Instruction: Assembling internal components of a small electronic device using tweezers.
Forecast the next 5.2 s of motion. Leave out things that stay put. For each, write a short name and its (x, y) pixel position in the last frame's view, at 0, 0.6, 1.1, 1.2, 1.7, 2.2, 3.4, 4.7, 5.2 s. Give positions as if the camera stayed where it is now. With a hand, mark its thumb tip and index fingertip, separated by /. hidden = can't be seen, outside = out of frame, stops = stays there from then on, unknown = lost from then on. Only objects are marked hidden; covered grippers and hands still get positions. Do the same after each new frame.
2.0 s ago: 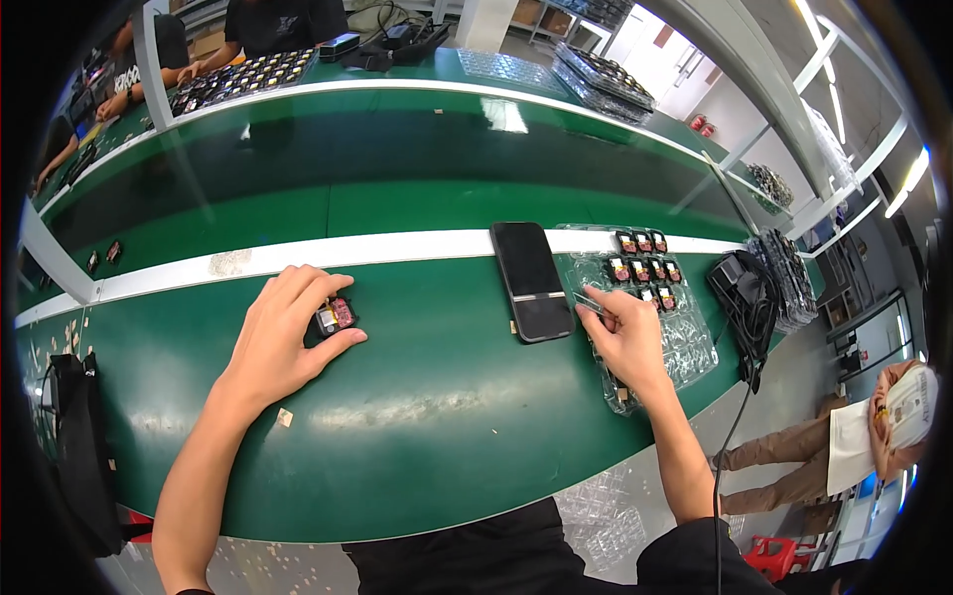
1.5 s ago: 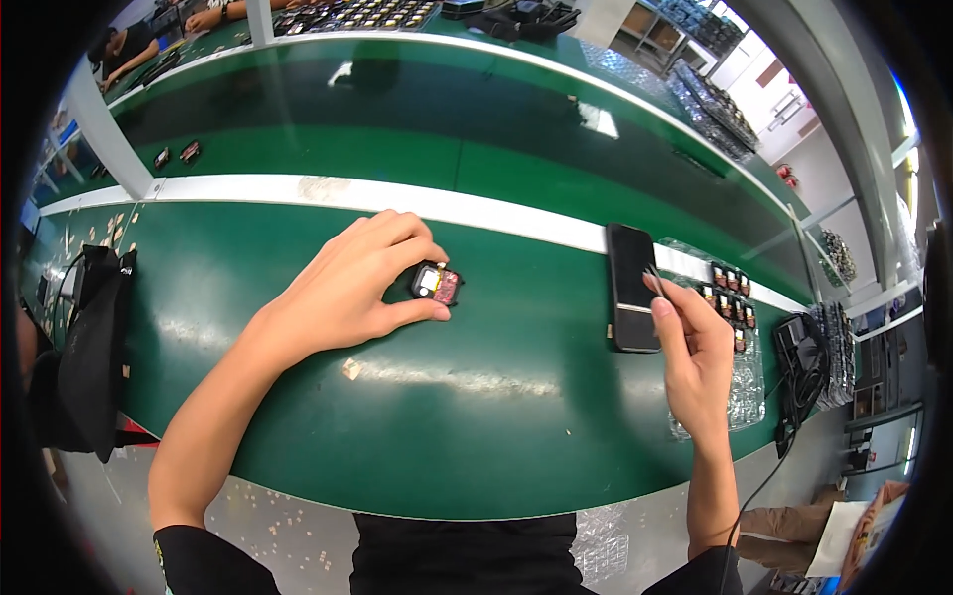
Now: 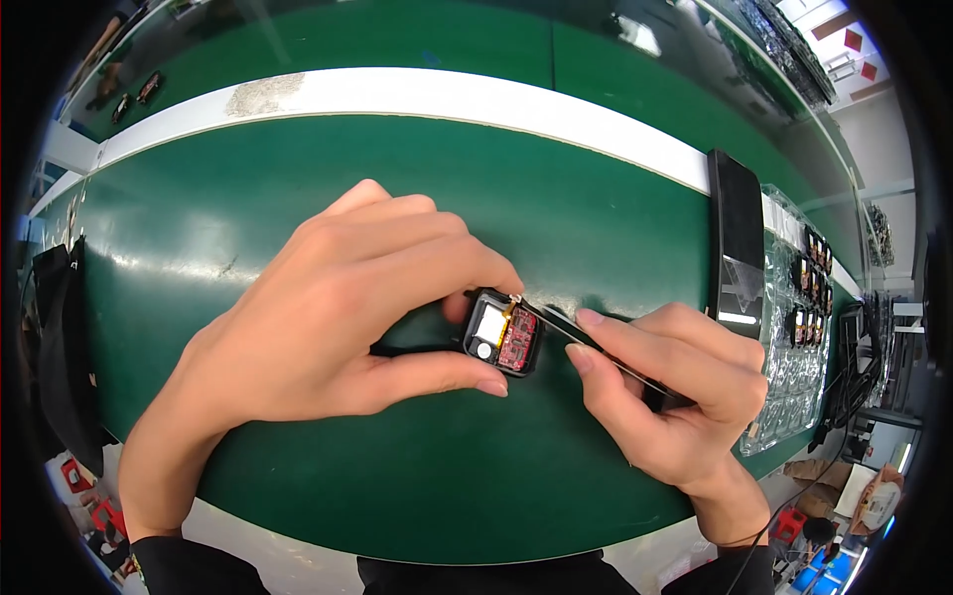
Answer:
metal tweezers: (593, 347) (570, 338) (580, 337) (581, 336) (575, 340) (576, 343) (570, 356) (577, 305) (699, 330)
open black smartwatch case: (502, 333) (495, 333) (486, 328) (485, 325) (486, 323) (477, 331) (476, 340) (541, 334) (678, 358)
open black smartwatch case: hidden hidden hidden hidden hidden hidden hidden (226, 36) (265, 56)
left hand: (476, 392)/(501, 291) (466, 390)/(491, 291) (446, 396)/(485, 289) (444, 397)/(483, 281) (450, 392)/(478, 279) (438, 416)/(468, 282) (450, 414)/(472, 305) (472, 336)/(525, 252) (319, 54)/(297, 25)
right hand: (584, 348)/(585, 313) (575, 342)/(570, 316) (574, 344)/(573, 315) (576, 345)/(577, 315) (573, 339)/(568, 310) (570, 350)/(565, 325) (563, 356)/(553, 340) (534, 356)/(567, 308) (650, 379)/(702, 320)

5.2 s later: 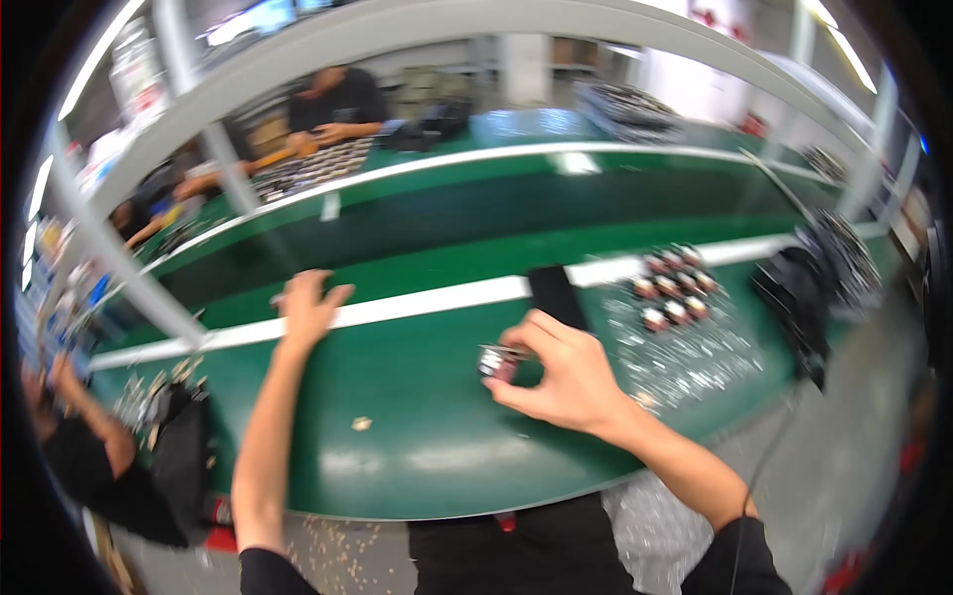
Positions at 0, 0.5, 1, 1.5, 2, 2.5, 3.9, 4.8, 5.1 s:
metal tweezers: (514, 353) (735, 286) (647, 292) (476, 371) (474, 398) (473, 395) (467, 403) stops
open black smartwatch case: (499, 364) (723, 291) (724, 297) stops
open black smartwatch case: (326, 300) (345, 309) (400, 361) (406, 376) (423, 393) (424, 394) (421, 405) stops
left hand: (343, 292)/(326, 275) (351, 314)/(350, 289) (412, 380)/(415, 329) (421, 406)/(421, 364) (428, 436)/(428, 389) (427, 440)/(421, 387) (420, 442)/(414, 395) stops
right hand: (500, 381)/(514, 348) (720, 298)/(734, 299) (642, 296)/(641, 295) (466, 377)/(462, 370) (470, 402)/(467, 395) (470, 399)/(460, 387) (466, 402)/(453, 395) stops

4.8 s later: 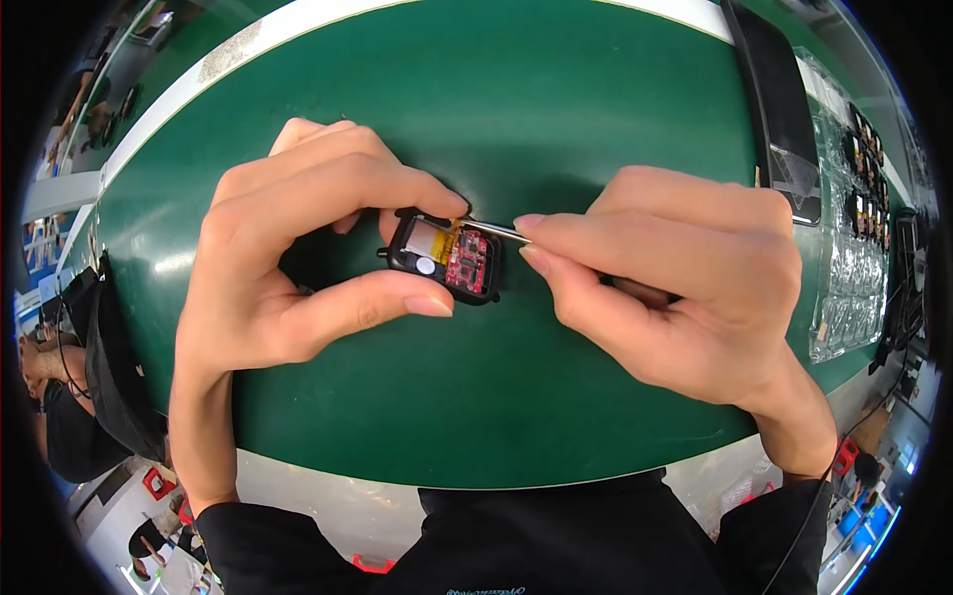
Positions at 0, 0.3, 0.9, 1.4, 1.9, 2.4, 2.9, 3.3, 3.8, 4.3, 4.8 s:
metal tweezers: (558, 247) (573, 253) (580, 219) (574, 202) (743, 107) (841, 104) (705, 81) (636, 204) (625, 222) (622, 214) (625, 212)
open black smartwatch case: (444, 256) (446, 254) (519, 241) (546, 228) (711, 123) (833, 100) (844, 108) stops
open black smartwatch case: (221, 25) (221, 25) (221, 25) (221, 25) (221, 25) outside (495, 137) (509, 196) (511, 217) (496, 214) (478, 215)
left hand: (441, 347)/(428, 206) (431, 326)/(426, 195) (493, 310)/(515, 200) (429, 124)/(442, 64) outside (475, 29)/outside (489, 199)/(500, 108) (495, 259)/(519, 155) (493, 284)/(508, 157) (485, 299)/(491, 156) (477, 289)/(477, 146)
right hand: (566, 249)/(539, 226) (567, 250)/(544, 227) (557, 277)/(582, 215) (542, 274)/(563, 201) (700, 182)/(741, 100) (824, 96)/(834, 111) (712, 95)/(681, 73) (623, 203)/(613, 186) (611, 224)/(604, 197) (618, 219)/(606, 195) (620, 215)/(612, 182)

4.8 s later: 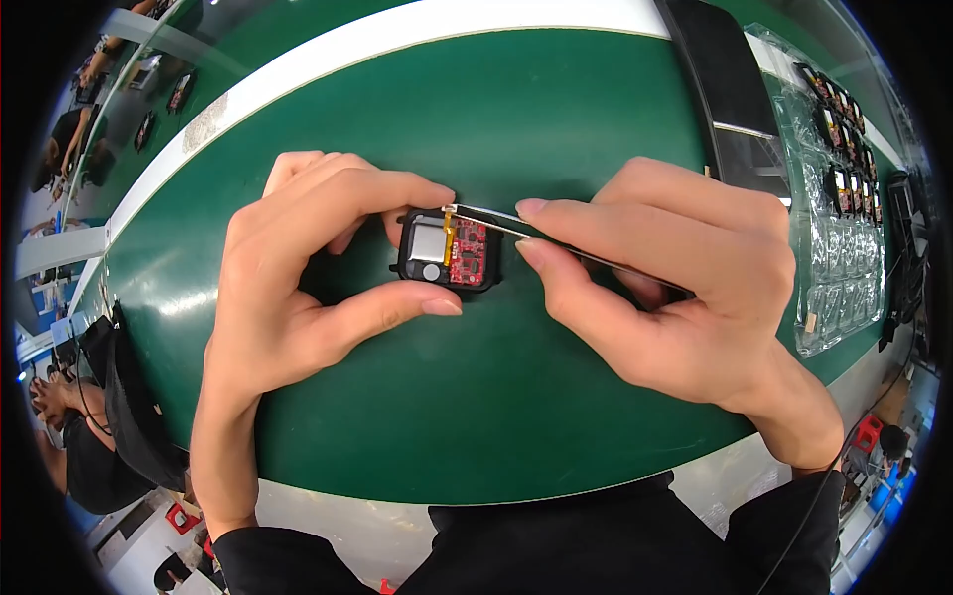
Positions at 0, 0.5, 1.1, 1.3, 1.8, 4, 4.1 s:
metal tweezers: (558, 241) (539, 245) (552, 253) (551, 254) (563, 224) (578, 148) (573, 157)
open black smartwatch case: (448, 250) (442, 256) (436, 264) (434, 266) (444, 254) (787, 63) (787, 63)
open black smartwatch case: (179, 92) (179, 92) (179, 92) (179, 92) (179, 92) (486, 215) (488, 220)
left hand: (436, 325)/(420, 195) (426, 330)/(411, 199) (439, 348)/(418, 210) (442, 353)/(421, 221) (431, 319)/(430, 209) (457, 292)/(460, 199) (458, 295)/(462, 201)
right hand: (558, 243)/(538, 215) (549, 245)/(528, 219) (553, 250)/(532, 238) (547, 250)/(525, 238) (560, 239)/(542, 210) (578, 162)/(541, 110) (572, 176)/(536, 127)

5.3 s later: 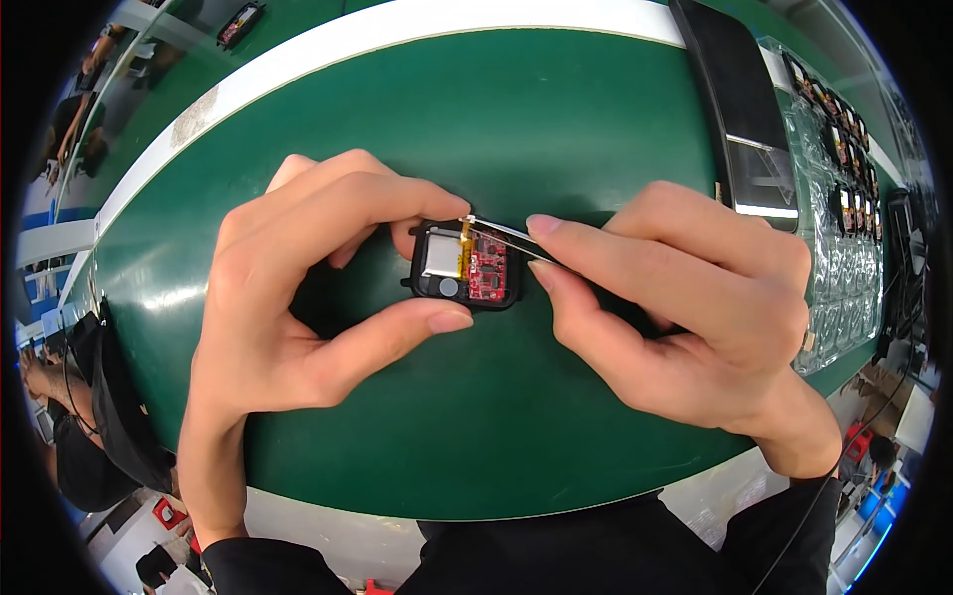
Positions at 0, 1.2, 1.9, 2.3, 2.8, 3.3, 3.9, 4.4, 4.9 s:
metal tweezers: (558, 257) (562, 278) (556, 229) (518, 242) (770, 92) (835, 94) (606, 188) (609, 267) (597, 265)
open black smartwatch case: (466, 265) (446, 279) (456, 254) (470, 261) (773, 94) (816, 130) stops
open black smartwatch case: (240, 25) (240, 25) (240, 25) (240, 25) (240, 25) outside (503, 296) (496, 287) (498, 275)
left hand: (424, 334)/(429, 207) (426, 345)/(423, 230) (421, 317)/(447, 204) (408, 300)/(456, 179) (360, 43)/(357, 1) outside (473, 321)/(494, 198) (476, 345)/(487, 226) (473, 353)/(476, 206)
right hand: (572, 264)/(546, 227) (556, 277)/(533, 260) (531, 263)/(524, 210) (488, 302)/(504, 221) (754, 123)/(771, 81) (811, 91)/(823, 112) (606, 204)/(571, 184) (609, 271)/(597, 257) (592, 267)/(573, 246)

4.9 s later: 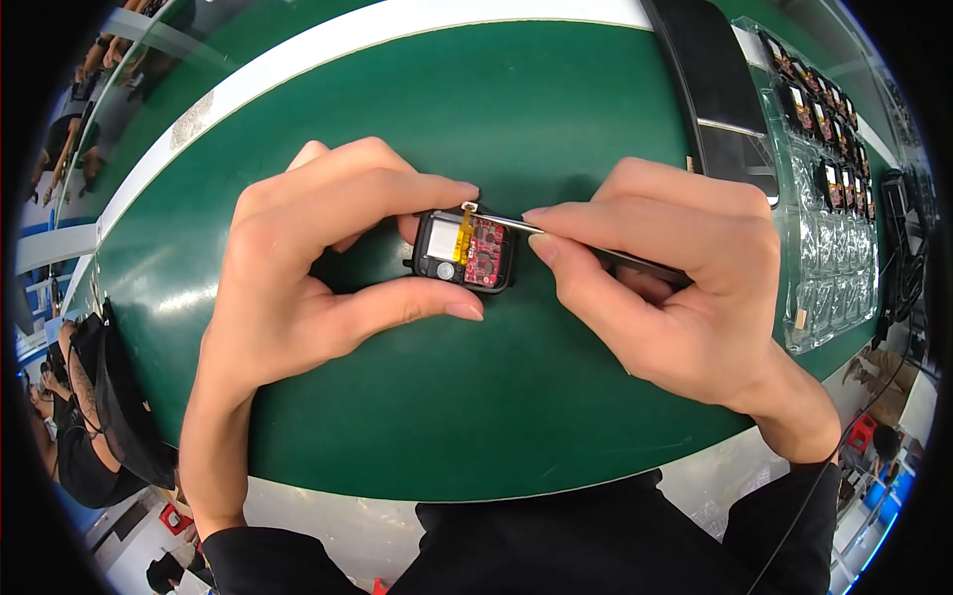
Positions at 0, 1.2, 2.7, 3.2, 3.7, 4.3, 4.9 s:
metal tweezers: (569, 242) (553, 232) (557, 243) (564, 250) (565, 251) (566, 252) (574, 247)
open black smartwatch case: (465, 250) (475, 242) (458, 258) (454, 263) stops
left hand: (455, 334)/(452, 192) (449, 318)/(430, 183) (437, 344)/(425, 196) (438, 347)/(434, 204) (450, 344)/(441, 210) (452, 339)/(439, 215) (453, 335)/(439, 213)

